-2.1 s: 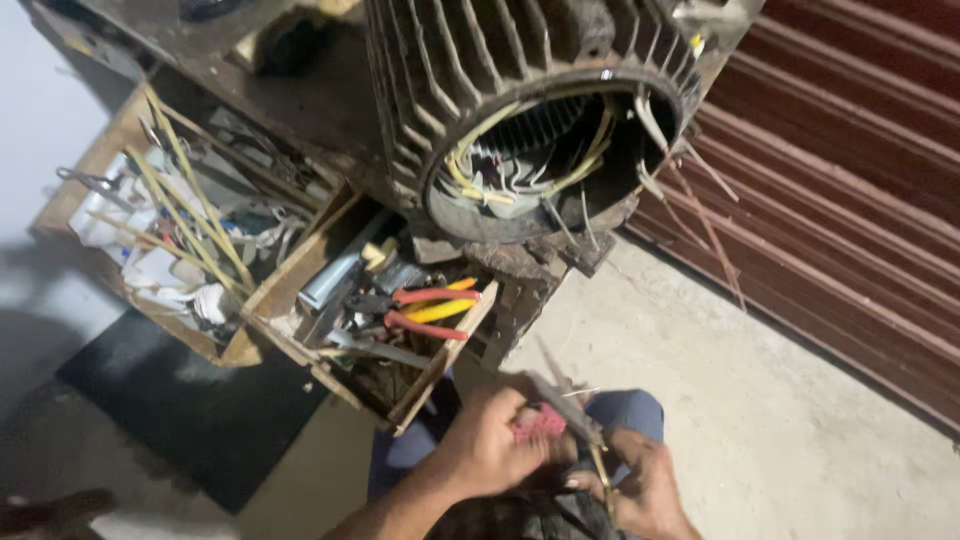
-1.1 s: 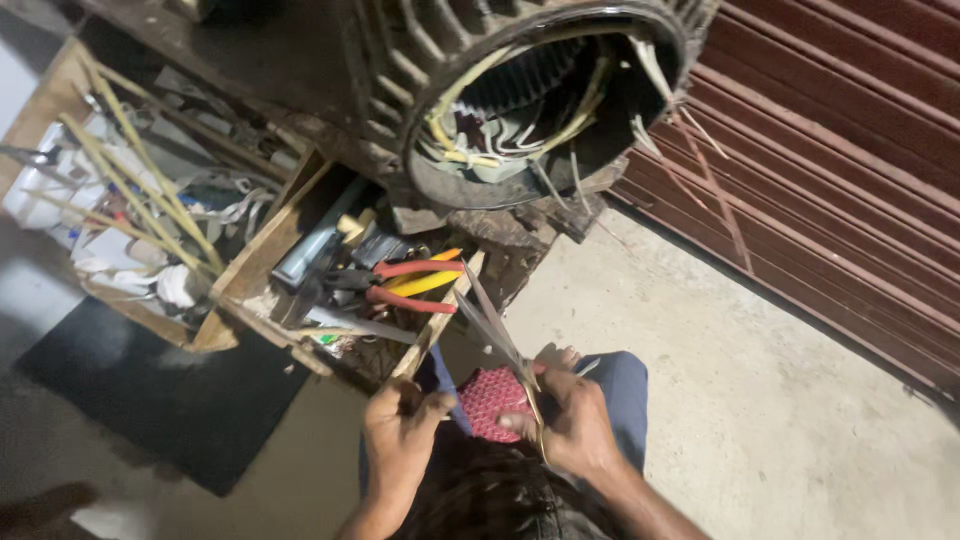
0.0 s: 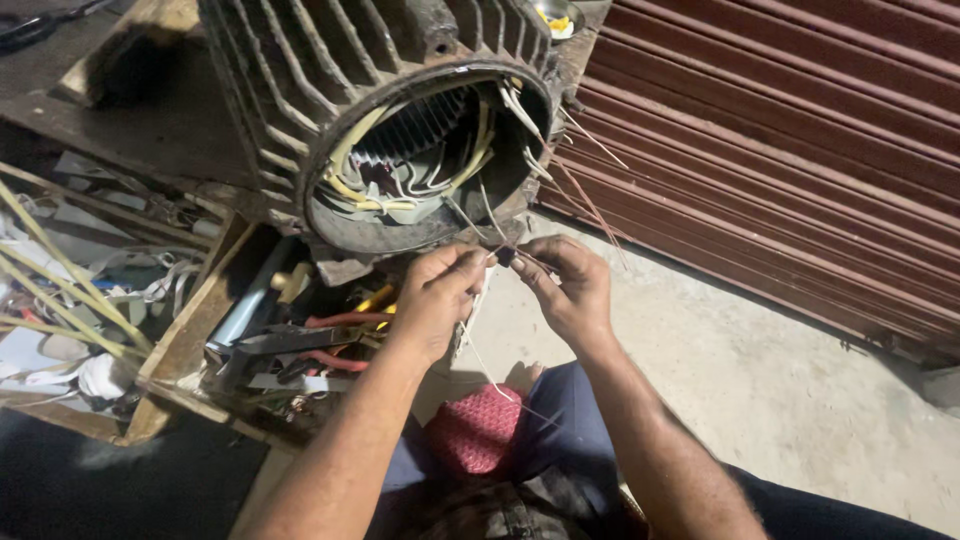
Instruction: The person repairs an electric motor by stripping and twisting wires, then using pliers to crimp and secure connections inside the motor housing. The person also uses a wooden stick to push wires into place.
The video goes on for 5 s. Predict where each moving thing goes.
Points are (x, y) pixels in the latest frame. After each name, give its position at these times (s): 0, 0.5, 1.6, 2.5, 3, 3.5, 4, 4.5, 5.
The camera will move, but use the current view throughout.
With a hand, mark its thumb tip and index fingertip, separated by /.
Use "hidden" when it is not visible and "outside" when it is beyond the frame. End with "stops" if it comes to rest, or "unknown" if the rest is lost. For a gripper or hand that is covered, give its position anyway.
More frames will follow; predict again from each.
long white lead wire: (477, 360) (497, 374) (497, 351) (495, 354) (495, 358) (497, 362) (495, 367) stops
left hand: (479, 258)/(489, 263) (494, 243)/(497, 247) (507, 244)/(513, 236) stops
right hand: (514, 263)/(526, 247) (514, 259)/(519, 250) (541, 242)/(539, 237) (541, 240)/(541, 231) (523, 244)/(527, 246) (532, 258)/(543, 237) (526, 252)/(521, 253) (532, 254)/(534, 247) (543, 248)/(534, 268)

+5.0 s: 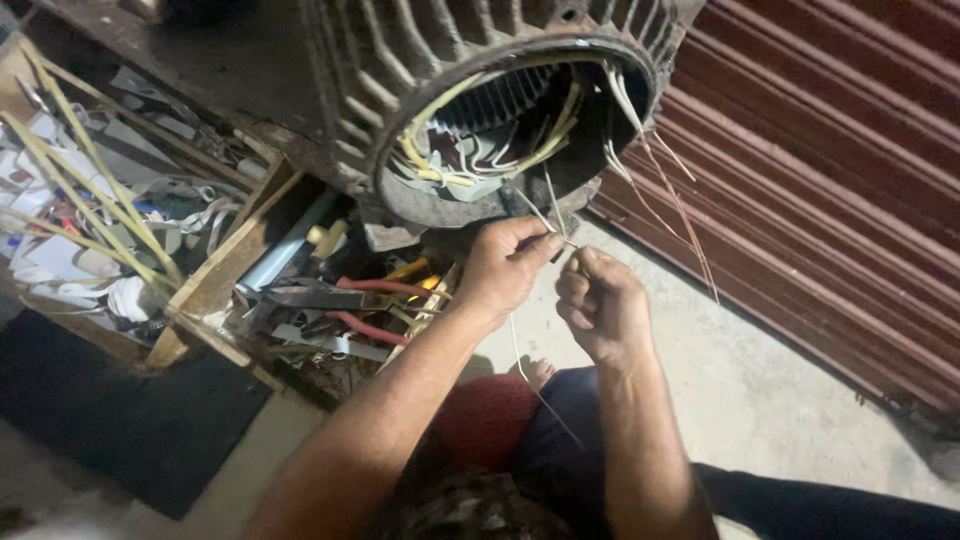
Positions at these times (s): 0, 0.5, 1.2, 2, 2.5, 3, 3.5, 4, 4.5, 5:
red-handled pliers: (336, 297) (336, 297) (295, 273) (623, 330) (611, 318) (594, 325) (628, 313) (616, 308) (601, 322) (610, 313)
long white lead wire: (519, 364) hidden hidden (520, 354) (502, 351) stops
left hand: (565, 240)/(571, 235) (557, 224)/(555, 213) (574, 218)/(570, 209) (564, 234)/(568, 230) (567, 246)/(574, 249) stops
right hand: (600, 252)/(587, 270) (376, 334)/(386, 300) (336, 298)/(363, 277) (620, 392)/(605, 353) (616, 362)/(608, 330) (633, 351)/(614, 387) (631, 363)/(643, 314) (622, 351)/(632, 311) (614, 363)/(604, 365) (618, 355)/(629, 315)

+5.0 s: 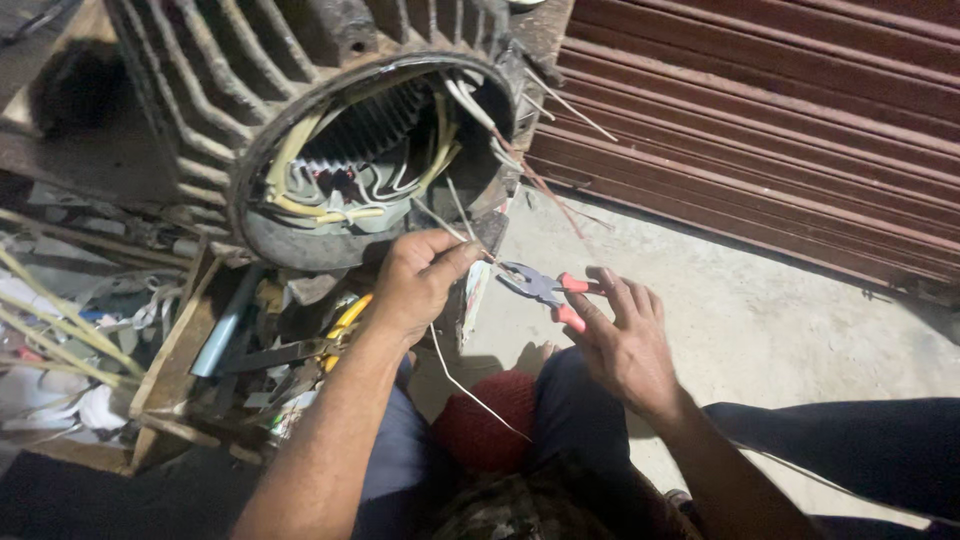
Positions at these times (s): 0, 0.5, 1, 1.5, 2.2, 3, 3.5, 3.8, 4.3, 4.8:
red-handled pliers: (558, 295) (559, 291) (540, 315) (564, 284) (560, 290) (557, 305) (526, 277) (508, 266) (504, 270) (515, 267)
long white lead wire: (447, 375) (454, 381) (447, 373) (454, 379) (458, 379) (464, 373) (504, 383) (503, 380) (503, 381) (508, 392)
left hand: (479, 252)/(489, 247) (477, 255)/(488, 247) (477, 252)/(488, 245) (478, 254)/(488, 248) (477, 253)/(488, 248) (480, 254)/(486, 259) (465, 243)/(474, 243) (461, 252)/(463, 251) stops
right hand: (573, 335)/(571, 295) (577, 318)/(577, 287) (577, 350)/(556, 361) (578, 310)/(581, 276) (585, 313)/(580, 285) (590, 325)/(580, 344) (521, 316)/(536, 279) (501, 304)/(514, 272) (491, 312)/(503, 279) (513, 297)/(543, 295)

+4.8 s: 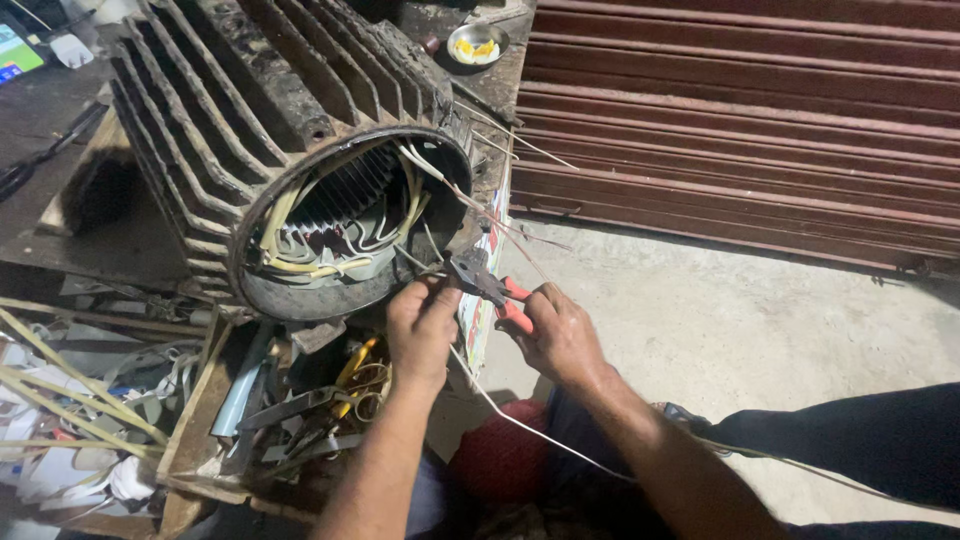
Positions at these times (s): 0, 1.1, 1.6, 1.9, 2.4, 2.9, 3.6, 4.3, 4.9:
red-handled pliers: (499, 295) (537, 301) (534, 318) (440, 393) (286, 437) stops
long white lead wire: (498, 411) (458, 358) (458, 358) (458, 358) (458, 358) (464, 333) (466, 281) (462, 277) (457, 276)
left hand: (453, 286)/(451, 283) (268, 424)/(255, 413) (427, 348)/(416, 325) (378, 318)/(376, 300) (414, 298)/(413, 280) (441, 268)/(455, 273) (441, 274)/(463, 258) (440, 271)/(460, 286) (449, 241)/(461, 273)
right hand: (503, 324)/(530, 318) (535, 335)/(552, 317) (521, 368)/(523, 336) (452, 423)/(434, 411) (479, 300)/(479, 280) (478, 275)/(458, 281) (474, 274)/(469, 277) (478, 280)/(475, 285) (475, 282)/(472, 274)

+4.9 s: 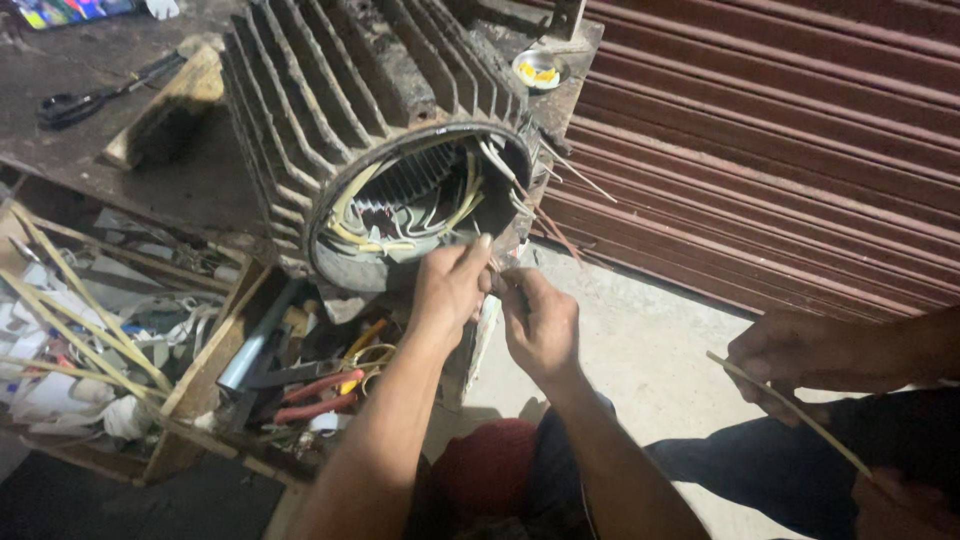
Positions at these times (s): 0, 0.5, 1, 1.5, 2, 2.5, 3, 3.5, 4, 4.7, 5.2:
brass-handled scissors: (318, 369) (318, 369) (318, 369) (342, 366) (500, 400) (640, 448) (640, 432) (552, 426) (387, 351) (341, 341) (341, 341)
long white lead wire: (492, 274) (515, 305) (564, 336) (564, 336) (564, 336) (564, 336) (564, 336) (564, 336) (564, 336) (564, 336) (566, 358)
short yellow insulation sleeve: hidden hidden hidden hidden hidden hidden (655, 376) (584, 371) (513, 367) (532, 401) (644, 459)
left hand: (484, 240)/(489, 273) (485, 245)/(488, 268) (480, 273)/(478, 270) (565, 369)/(555, 337) (681, 457)/(695, 399) (678, 391)/(683, 376) (639, 381)/(637, 366) (507, 338)/(506, 328) (498, 376)/(505, 360) (531, 406)/(538, 388) (615, 482)/(615, 482)
right hand: (505, 284)/(503, 276) (524, 324)/(527, 319) (588, 403)/(599, 390) (378, 386)/(369, 372) (508, 429)/(515, 410) (603, 502)/(613, 485) (588, 485)/(606, 489) (544, 476)/(570, 466) (422, 397)/(426, 377) (561, 418)/(555, 389) (634, 472)/(634, 445)

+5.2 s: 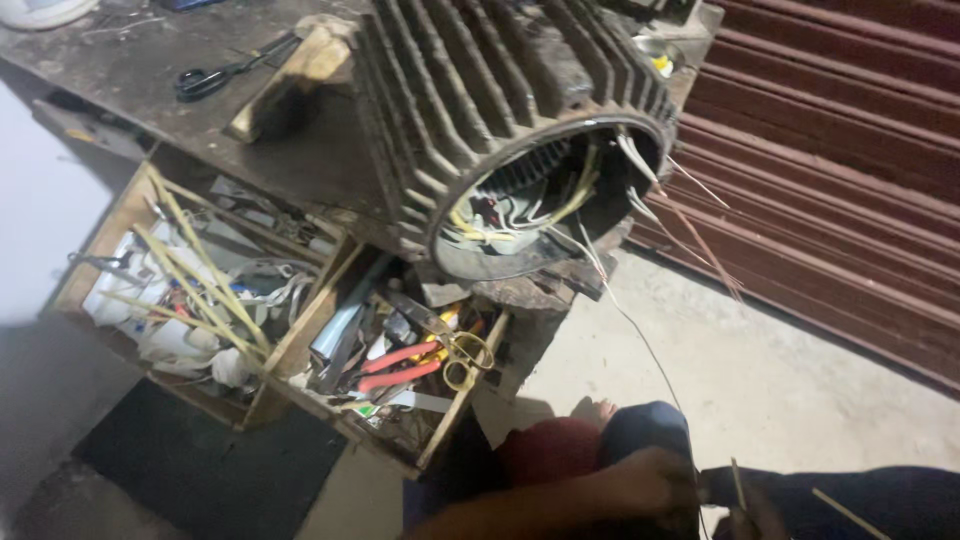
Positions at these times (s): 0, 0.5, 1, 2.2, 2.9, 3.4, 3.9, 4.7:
long white lead wire: (660, 368) (675, 367) (691, 333) (763, 369) (768, 371) (754, 366) (753, 362) (676, 329)
short yellow insulation sleeve: (738, 484) hidden hidden outside outside (786, 534) (770, 514) (699, 401)
left hand: (705, 504)/(703, 505) (702, 520)/(707, 517) (721, 466)/(737, 476) (780, 485)/(794, 509) (779, 490)/(790, 512) (769, 444)/(785, 457) (763, 417)/(778, 445) (634, 307)/(650, 304)

